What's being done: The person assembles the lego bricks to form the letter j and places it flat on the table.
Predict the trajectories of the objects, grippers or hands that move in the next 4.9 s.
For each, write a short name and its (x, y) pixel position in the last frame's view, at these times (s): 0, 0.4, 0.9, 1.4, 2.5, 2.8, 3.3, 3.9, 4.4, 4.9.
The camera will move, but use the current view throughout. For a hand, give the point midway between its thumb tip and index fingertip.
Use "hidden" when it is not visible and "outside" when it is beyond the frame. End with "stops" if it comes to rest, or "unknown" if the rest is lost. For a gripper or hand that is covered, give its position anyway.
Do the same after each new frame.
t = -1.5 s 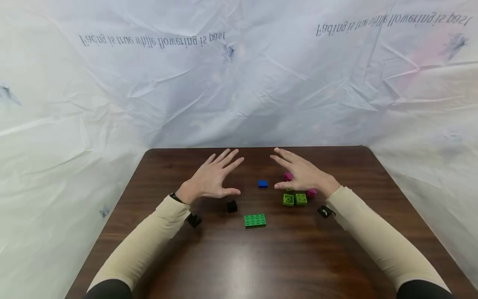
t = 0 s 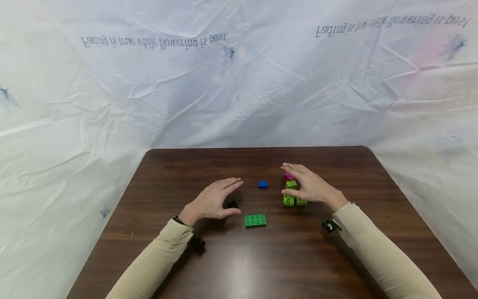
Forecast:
left hand: (244, 198) (246, 200) (249, 208) (250, 211) (255, 219) (255, 221) stops
right hand: (285, 180) (282, 182) (283, 188) (284, 191) (284, 199) (285, 201) (285, 203) (284, 202) (285, 199) (285, 197)

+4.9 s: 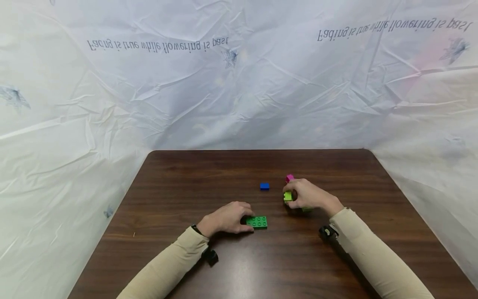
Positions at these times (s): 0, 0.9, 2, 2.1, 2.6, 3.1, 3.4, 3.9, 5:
lime green square lego brick: (288, 197) (284, 199) (282, 199) (282, 199) (279, 202) (277, 204) (276, 207) (272, 212) (267, 218)
right hand: (287, 200) (286, 201) (285, 202) (285, 202) (281, 204) (278, 206) (276, 209) (273, 214) (267, 222)

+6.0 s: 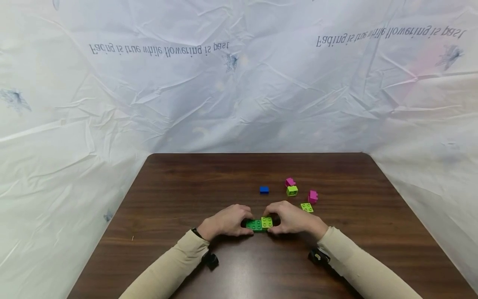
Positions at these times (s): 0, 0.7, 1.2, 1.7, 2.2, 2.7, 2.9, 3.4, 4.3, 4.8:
left hand: (256, 230) (256, 232) (256, 232) (257, 230) (256, 220) (246, 213) (243, 212) (238, 209) (237, 218) (237, 218)

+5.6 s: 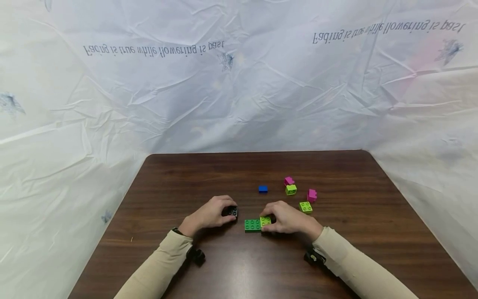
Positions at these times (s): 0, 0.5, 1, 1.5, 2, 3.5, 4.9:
black square lego brick: (232, 212) (234, 212) (237, 213) (240, 216) (242, 219) (244, 222) (245, 223)
left hand: (238, 214) (240, 214) (243, 216) (248, 218) (250, 222) (252, 225) (252, 227)

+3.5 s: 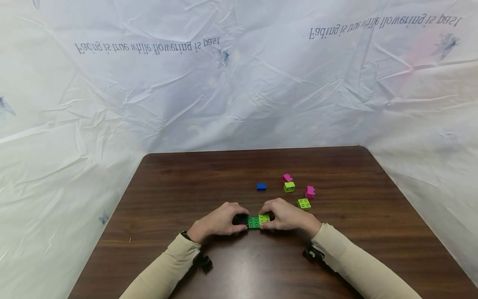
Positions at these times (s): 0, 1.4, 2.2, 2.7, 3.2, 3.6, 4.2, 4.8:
right hand: (260, 224) (260, 225) (259, 224) (262, 215) (268, 204) (274, 197) (285, 189) (296, 189)

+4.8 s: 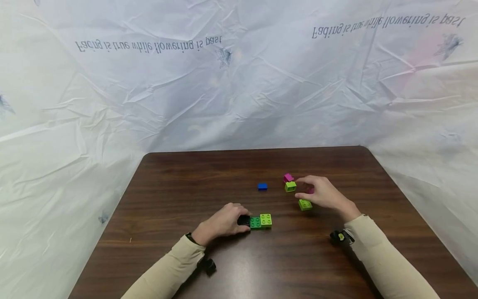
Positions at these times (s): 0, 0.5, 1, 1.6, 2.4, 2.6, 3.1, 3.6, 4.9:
lime green square lego brick: (305, 204) (305, 204) (305, 204) (305, 205) (306, 205) (306, 205) (305, 204) (301, 202) (288, 201)
right hand: (298, 190) (301, 199) (303, 205) (305, 207) (305, 208) (305, 208) (304, 207) (300, 205) (287, 204)

